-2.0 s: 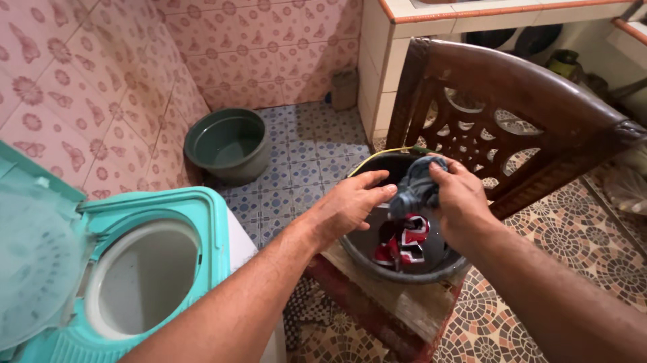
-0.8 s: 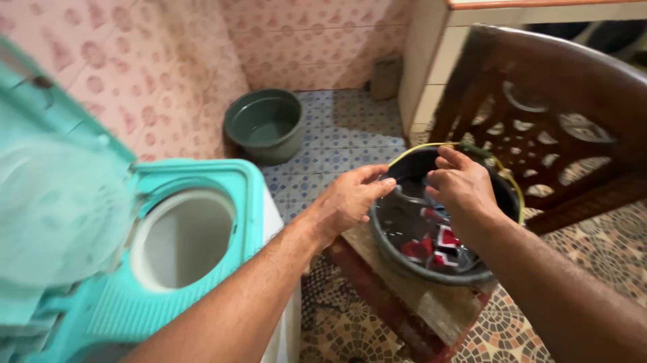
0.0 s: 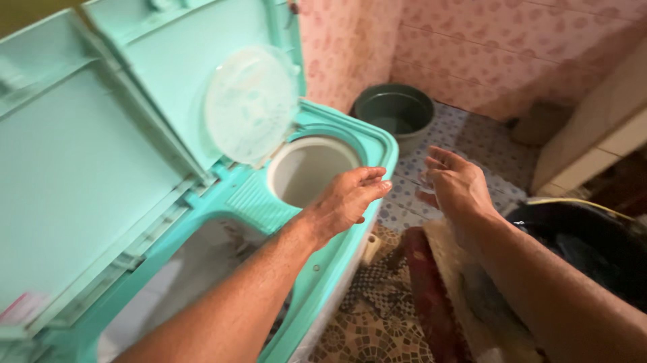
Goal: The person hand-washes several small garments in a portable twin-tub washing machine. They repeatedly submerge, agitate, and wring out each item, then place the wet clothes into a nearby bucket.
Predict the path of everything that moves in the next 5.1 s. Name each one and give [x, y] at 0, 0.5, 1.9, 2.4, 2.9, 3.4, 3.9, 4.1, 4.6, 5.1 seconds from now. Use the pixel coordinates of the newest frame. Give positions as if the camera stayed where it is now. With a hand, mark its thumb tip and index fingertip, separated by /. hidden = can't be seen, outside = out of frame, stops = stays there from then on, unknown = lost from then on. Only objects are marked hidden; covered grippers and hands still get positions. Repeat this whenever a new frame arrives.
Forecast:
dark grey-blue cloth: hidden [250, 287] [250, 287] [250, 287] [250, 287] [250, 287] [250, 287] [250, 287] [262, 279] [244, 292]
left hand: [386, 183]/[382, 171] [280, 194]/[288, 185] [191, 254]/[200, 248] [215, 252]/[220, 249] [230, 256]/[232, 252] [241, 260]/[240, 256] [265, 290]/[261, 261] [266, 292]/[259, 259] [266, 287]/[264, 272] [267, 274]/[268, 268]
right hand: [429, 175]/[433, 150] [336, 179]/[339, 159] [215, 272]/[214, 255] [219, 286]/[217, 275] [233, 288]/[234, 279] [234, 282]/[231, 275] [247, 270]/[244, 266] [248, 267]/[243, 264] [246, 266]/[242, 265] [257, 267]/[249, 260]

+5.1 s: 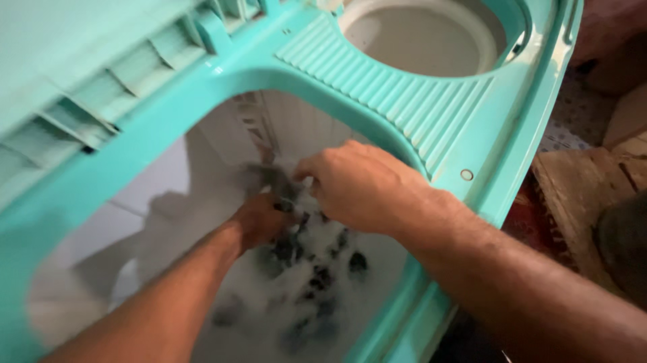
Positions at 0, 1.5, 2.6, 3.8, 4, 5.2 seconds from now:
left hand: [293, 220]/[291, 214] [206, 123]/[232, 131] [125, 147]/[137, 157] [17, 54]/[143, 90] outside/[147, 63] unknown
right hand: [319, 186]/[297, 176] outside/[100, 117] unknown

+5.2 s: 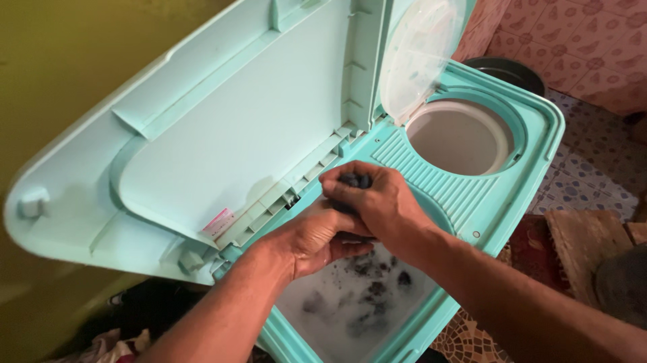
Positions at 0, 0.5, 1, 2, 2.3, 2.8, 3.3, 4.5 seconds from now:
dark grey-blue cloth: [351, 192] [350, 198] [349, 203] [348, 186] [364, 175] [424, 153] [577, 118] outside
left hand: [372, 225]/[375, 213] [381, 228]/[369, 231] [381, 224]/[379, 236] [371, 215]/[341, 186] [384, 205]/[345, 167] [433, 178]/[410, 136] outside/[639, 82] outside
right hand: [327, 183]/[329, 188] [332, 138]/[351, 185] [331, 147]/[367, 191] [321, 149]/[336, 180] [332, 167]/[341, 159] [465, 160]/[460, 134] outside outside

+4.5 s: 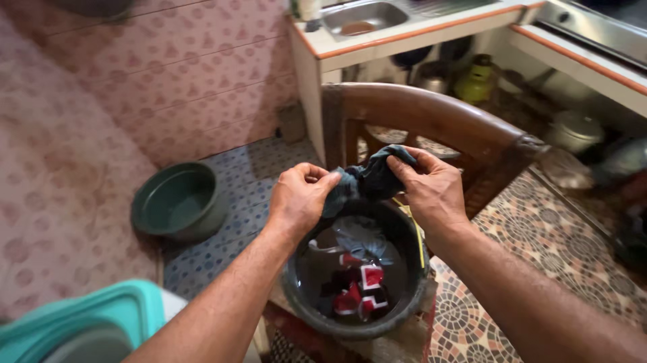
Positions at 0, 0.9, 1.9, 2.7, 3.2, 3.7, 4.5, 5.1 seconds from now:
dark grey-blue cloth: [368, 179] [362, 246] [362, 246] [362, 246] [362, 246] hidden hidden hidden
left hand: [338, 174]/[327, 177] [346, 188]/[339, 185] [297, 213]/[289, 216] outside outside unknown
right hand: [391, 158]/[389, 151] [376, 190]/[378, 192] [324, 201]/[320, 199] [145, 330]/[147, 320] outside unknown

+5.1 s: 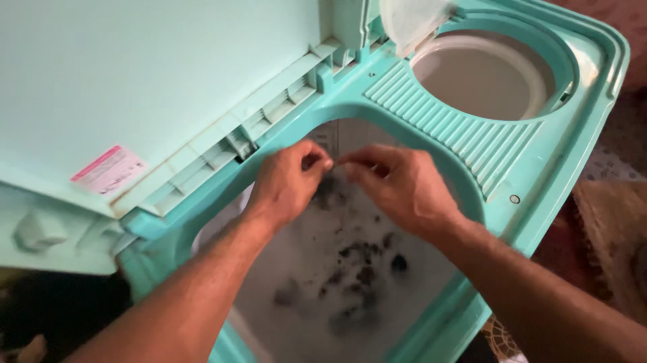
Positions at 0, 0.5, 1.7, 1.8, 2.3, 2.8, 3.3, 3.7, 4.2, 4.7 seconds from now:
white cloth: hidden hidden [360, 202] [360, 202] [361, 222] [378, 216] [413, 168] hidden hidden hidden
left hand: [329, 156]/[325, 156] [338, 209]/[337, 190] [336, 245]/[332, 217] [336, 240]/[329, 218] [330, 248]/[320, 235] [353, 199]/[347, 194] [352, 137]/[353, 163] [342, 161]/[349, 168] [336, 138]/[367, 130] [307, 122]/[343, 126]
right hand: [351, 169]/[346, 157] [357, 204]/[346, 197] [368, 189]/[359, 171] [372, 189]/[364, 174] [369, 197]/[361, 180] [374, 205]/[372, 177] [376, 173]/[364, 166] [340, 153]/[350, 179] [352, 122]/[363, 145] [312, 141]/[318, 109]

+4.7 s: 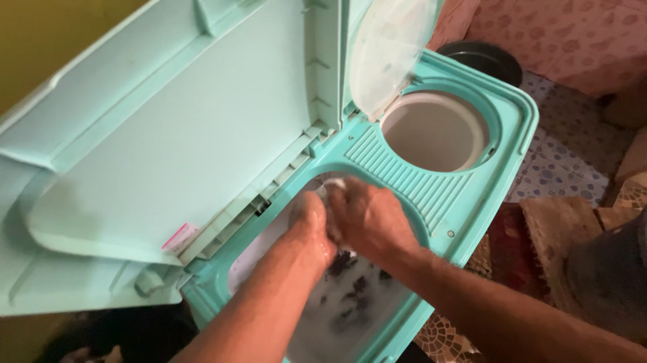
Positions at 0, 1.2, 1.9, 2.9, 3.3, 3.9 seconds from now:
white cloth: [333, 202] [324, 196] [316, 192] [312, 217] [307, 215] [324, 178]
left hand: [320, 183]/[344, 184] [317, 178]/[332, 180] [310, 167]/[342, 173] [283, 190]/[287, 187] [344, 228]/[343, 192] [328, 165]/[330, 136]
right hand: [329, 211]/[330, 186] [316, 179]/[321, 184] [311, 163]/[317, 183] [335, 201]/[329, 168] [312, 190]/[307, 166] [325, 219]/[318, 152]

